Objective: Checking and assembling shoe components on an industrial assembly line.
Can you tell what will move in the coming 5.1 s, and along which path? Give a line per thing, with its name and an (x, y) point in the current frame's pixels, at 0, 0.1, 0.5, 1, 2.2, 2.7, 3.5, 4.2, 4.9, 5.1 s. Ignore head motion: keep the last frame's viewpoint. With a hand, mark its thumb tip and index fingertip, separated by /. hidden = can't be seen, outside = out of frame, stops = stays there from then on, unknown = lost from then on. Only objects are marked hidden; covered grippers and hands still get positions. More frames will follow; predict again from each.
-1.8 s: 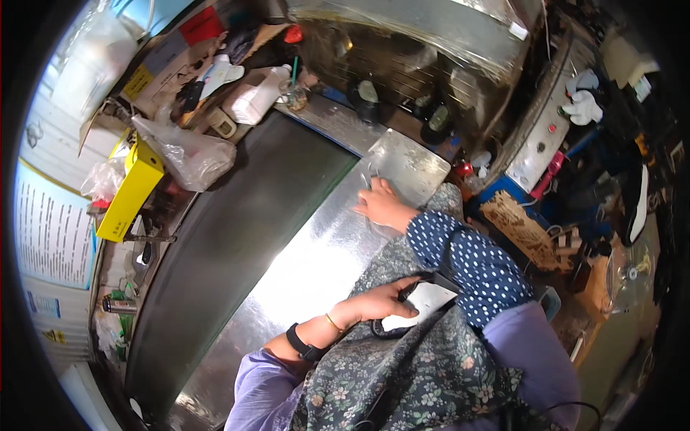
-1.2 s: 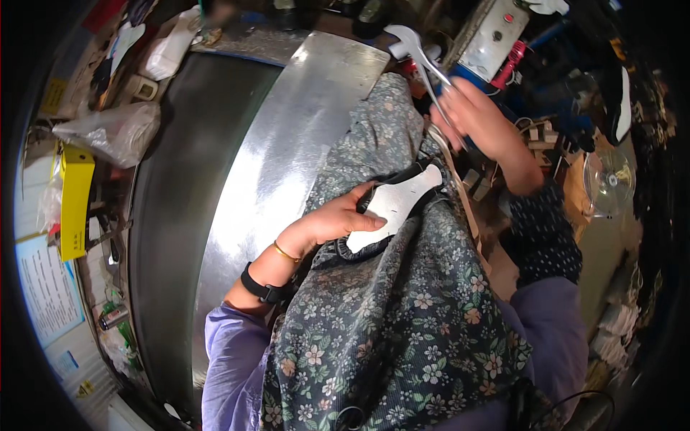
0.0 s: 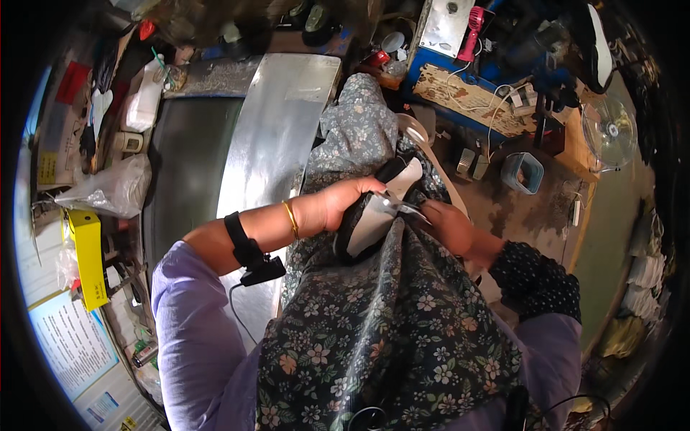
metal lasting pliers: (401, 207) (408, 212) (407, 198) (346, 94) (277, 117) stops
black shoe with white insole: (377, 211) (380, 212) (387, 214) (281, 162) (249, 170) (249, 170) (248, 175) (569, 21) (585, 26) (577, 10)
black shoe with white insole: (594, 45) (594, 45) (594, 45) (594, 45) (564, 25) (346, 184) (263, 39) stops
left hand: (386, 193)/(397, 202) (388, 195)/(392, 187) (389, 239)/(377, 186) (301, 225)/(267, 173) (329, 206)/(330, 192) (348, 173)/(336, 157) (245, 163)/(231, 164) (331, 188)/(328, 171) (368, 209)/(370, 192) (354, 216)/(356, 197)
right hand: (418, 227)/(423, 218) (429, 231)/(431, 221) (419, 223)/(425, 222) (345, 134)/(358, 131) (558, 65)/(588, 44) (386, 164)/(365, 129) (271, 110)/(271, 100) (566, 52)/(585, 30) (564, 41)/(582, 23) (560, 30)/(573, 11)

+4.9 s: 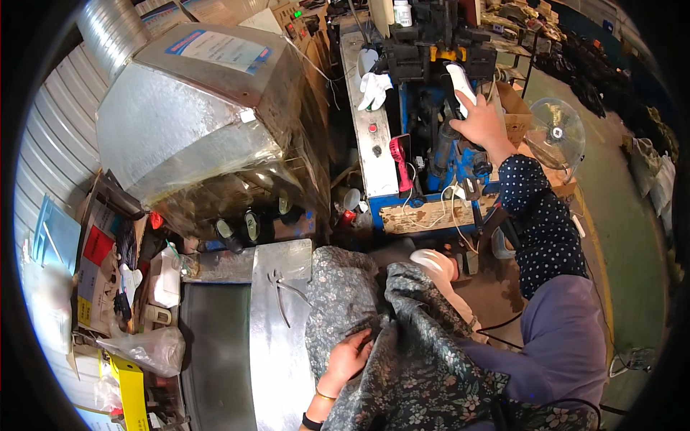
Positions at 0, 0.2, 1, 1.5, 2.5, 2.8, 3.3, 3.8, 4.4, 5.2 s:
black shoe with white insole: (460, 95) (445, 90) hidden hidden hidden hidden (437, 142) stops
black shoe with white insole: outside outside outside outside (223, 353) (216, 350) (305, 334) (337, 333) (341, 330) (346, 336)
left hand: (371, 344)/(369, 331) (361, 353)/(358, 339) outside outside (227, 367)/(230, 365) (227, 368)/(231, 364) (307, 356)/(308, 325) (340, 300)/(321, 281) (336, 300)/(321, 279) (328, 313)/(317, 300)
right hand: (455, 124)/(459, 94) (446, 120)/(447, 92) (444, 130)/(438, 121) (514, 216)/(525, 210) (474, 310)/(470, 311) (451, 278)/(450, 277) (323, 285)/(320, 257) (331, 290)/(323, 280) (357, 318)/(354, 315) (345, 319)/(356, 315)

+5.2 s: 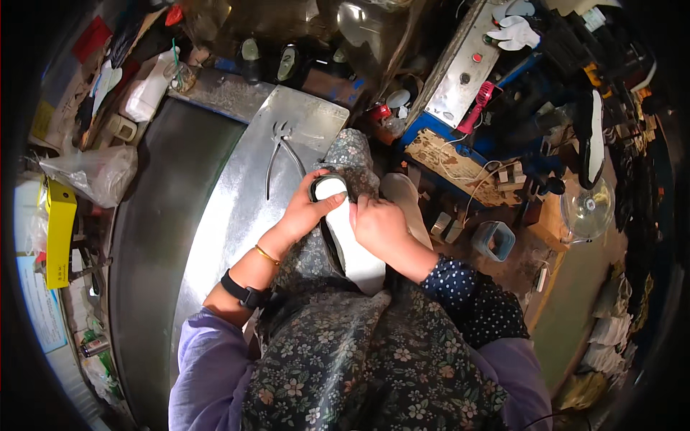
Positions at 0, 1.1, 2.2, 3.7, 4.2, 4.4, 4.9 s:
black shoe with white insole: (591, 136) (591, 136) (595, 120) (306, 76) (305, 65) stops
black shoe with white insole: (348, 235) (329, 221) (254, 223) (255, 195) (251, 193) (234, 201) (578, 108)
left hand: (342, 198)/(333, 175) (314, 210)/(305, 194) (296, 270)/(293, 254) (272, 230)/(239, 204) (271, 228)/(236, 205) (248, 204)/(236, 190) (305, 235)/(305, 210)
right hand: (353, 214)/(364, 214) (339, 217)/(352, 192) (576, 144)/(597, 126) (292, 99)/(325, 72) (295, 120)/(298, 102) (296, 200)/(293, 175) (531, 166)/(555, 123)

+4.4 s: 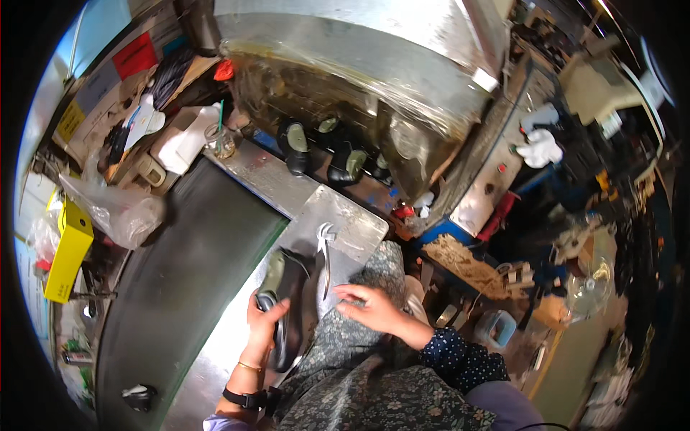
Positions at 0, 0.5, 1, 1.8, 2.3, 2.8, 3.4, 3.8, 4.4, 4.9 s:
black shoe with white insole: (282, 304) (578, 255) (609, 247) (617, 229) (615, 209) (611, 222) (602, 242) (593, 260) stops
black shoe with white insole: (138, 398) (138, 398) (138, 398) (138, 398) (138, 398) (135, 390) (137, 374) (295, 418) (362, 398) (378, 395)
left hand: (292, 305)/(276, 285) (345, 339)/(347, 317) (343, 331)/(345, 326) (350, 339)/(352, 334) (254, 342)/(247, 334) (148, 372)/(152, 381) (166, 368)/(170, 364) (322, 384)/(316, 340) (385, 320)/(359, 284) (384, 320)/(371, 290)
right hand: (339, 307)/(336, 282) (545, 285)/(569, 246) (594, 246)/(604, 228) (579, 227)/(594, 212) (595, 204)/(601, 197) (467, 284)/(470, 276) (437, 287)/(431, 282) (366, 259)/(366, 228) (377, 309)/(370, 287) (386, 305)/(381, 288)

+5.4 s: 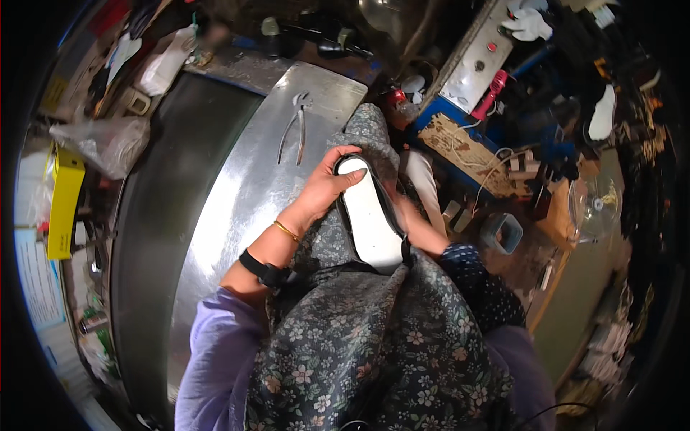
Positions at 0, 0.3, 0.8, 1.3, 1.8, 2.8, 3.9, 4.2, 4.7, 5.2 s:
metal lasting pliers: (295, 121) (295, 121) (295, 121) (295, 121) (295, 121) (421, 234) (384, 242) (419, 244) (374, 225) (325, 100)
black shoe with white insole: (370, 215) (368, 215) (363, 200) (338, 199) (351, 243) (363, 242) (365, 236) (368, 242) (367, 233) (275, 156)
left hand: (362, 173)/(360, 153) (366, 170)/(363, 152) (335, 142)/(351, 138) (342, 169)/(322, 169) (351, 263)/(348, 230) (353, 258)/(350, 222) (371, 218)/(369, 220) (379, 237)/(368, 224) (353, 262)/(355, 213) (316, 243)/(316, 211)
right hand: (399, 173)/(372, 184) (371, 184)/(376, 182) (373, 198)/(378, 187) (350, 191)/(371, 176) (301, 133)/(312, 129) (420, 254)/(428, 262) (392, 261)/(401, 253) (420, 269)/(427, 262) (389, 245)/(394, 239) (323, 127)/(329, 118)

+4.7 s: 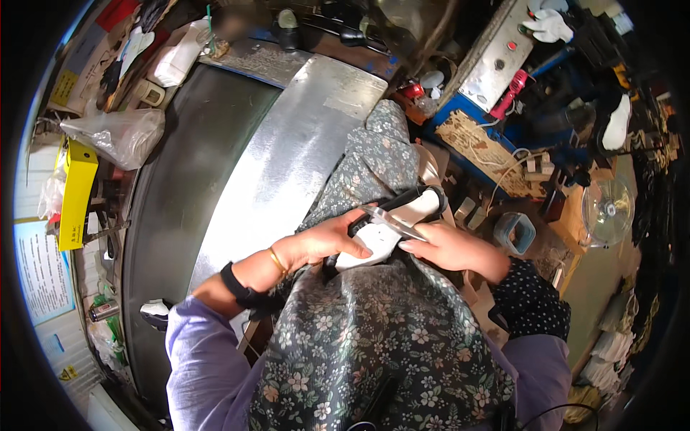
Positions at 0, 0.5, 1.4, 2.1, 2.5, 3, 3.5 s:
metal lasting pliers: (394, 222) (347, 92) (326, 103) stops
black shoe with white insole: (616, 124) (616, 124) (618, 122) (415, 203) (408, 221) (417, 266) (465, 262)
black shoe with white insole: (386, 230) (297, 148) stops
left hand: (370, 258)/(375, 208) (335, 235)/(336, 203) (385, 231)/(391, 218) (415, 134)/(419, 146) (410, 161)/(418, 172) (435, 275)/(432, 206) (472, 228)/(476, 214)
right hand: (407, 243)/(412, 237) (346, 120)/(352, 110) (600, 120)/(623, 123) (421, 210)/(439, 153) (399, 234)/(421, 172) (412, 303)/(416, 214) (469, 254)/(459, 222)

